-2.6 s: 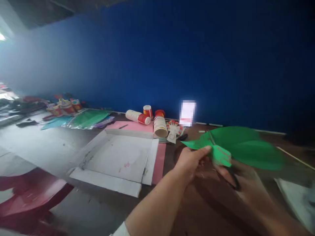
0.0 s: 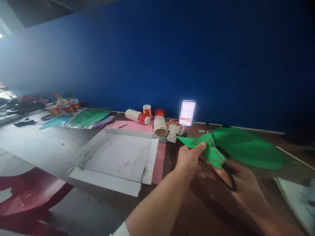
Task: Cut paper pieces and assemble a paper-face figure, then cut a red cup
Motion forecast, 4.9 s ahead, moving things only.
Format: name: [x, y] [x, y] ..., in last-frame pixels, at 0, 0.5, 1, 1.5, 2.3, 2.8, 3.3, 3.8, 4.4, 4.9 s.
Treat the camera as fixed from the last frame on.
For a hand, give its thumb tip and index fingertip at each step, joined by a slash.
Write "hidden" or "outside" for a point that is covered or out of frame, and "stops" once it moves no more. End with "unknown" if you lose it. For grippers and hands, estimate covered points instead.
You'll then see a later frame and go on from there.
left hand: [207, 141]/[201, 152] [210, 142]/[203, 154] [209, 143]/[202, 154] [209, 142]/[202, 154] [209, 142]/[204, 151] [210, 143]/[207, 145] stops
right hand: [209, 166]/[208, 164] [211, 166]/[216, 172] [212, 165]/[216, 171] [212, 165]/[212, 167] [214, 166]/[211, 163] [216, 164]/[211, 163] [212, 166]/[209, 160] [214, 165]/[210, 161] [215, 165]/[208, 158] [214, 163]/[207, 158]

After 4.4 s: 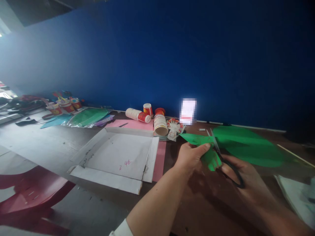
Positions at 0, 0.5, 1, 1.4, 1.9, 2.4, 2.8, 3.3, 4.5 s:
green paper with drawn outline: [205, 146] [204, 145] [204, 145] [203, 145] [203, 145] [200, 142] [200, 143] [201, 144] [200, 141]
left hand: [213, 143]/[209, 142] [212, 142]/[208, 144] [213, 141]/[209, 144] [212, 142]/[210, 144] [212, 141]/[209, 144] [208, 145]/[204, 148] [208, 149]/[204, 151] [212, 153]/[206, 149] [206, 147]/[203, 148]
right hand: [215, 163]/[209, 157] [214, 161]/[208, 156] [214, 161]/[208, 157] [214, 161]/[209, 158] [214, 159]/[208, 157] [213, 165]/[208, 159] [216, 169]/[215, 169] stops

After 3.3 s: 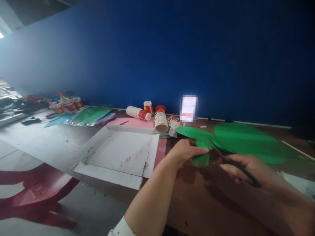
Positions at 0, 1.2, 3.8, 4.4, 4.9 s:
left hand: [212, 149]/[207, 146] [206, 144]/[204, 145] [206, 145]/[205, 145] [211, 146]/[208, 145] [211, 145]/[208, 144]

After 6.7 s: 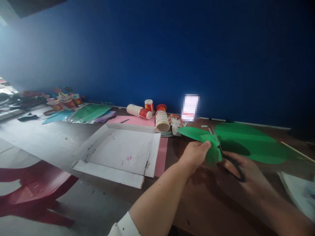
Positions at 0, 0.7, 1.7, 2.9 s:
green paper with drawn outline: [207, 139] [208, 140] [207, 140] [208, 146]
left hand: [210, 141]/[215, 150] [210, 142]/[214, 151] [210, 142]/[212, 153] [205, 137]/[203, 135]

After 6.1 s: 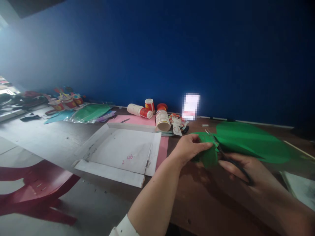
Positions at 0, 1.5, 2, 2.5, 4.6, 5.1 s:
green paper with drawn outline: [207, 147] [206, 147] [210, 148] [211, 149] hidden [215, 148]

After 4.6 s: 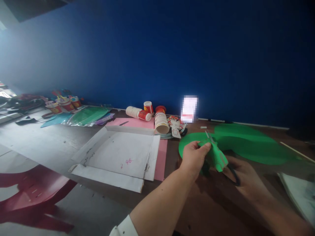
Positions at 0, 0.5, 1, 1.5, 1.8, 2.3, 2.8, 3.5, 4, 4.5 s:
right hand: [213, 166]/[209, 163] [213, 165]/[210, 163] [213, 168]/[213, 166] [213, 166]/[215, 167] [214, 163]/[214, 168] [214, 164]/[212, 167] [210, 169]/[213, 170] [211, 166]/[212, 167] [211, 171]/[216, 171] [218, 156]/[220, 168]

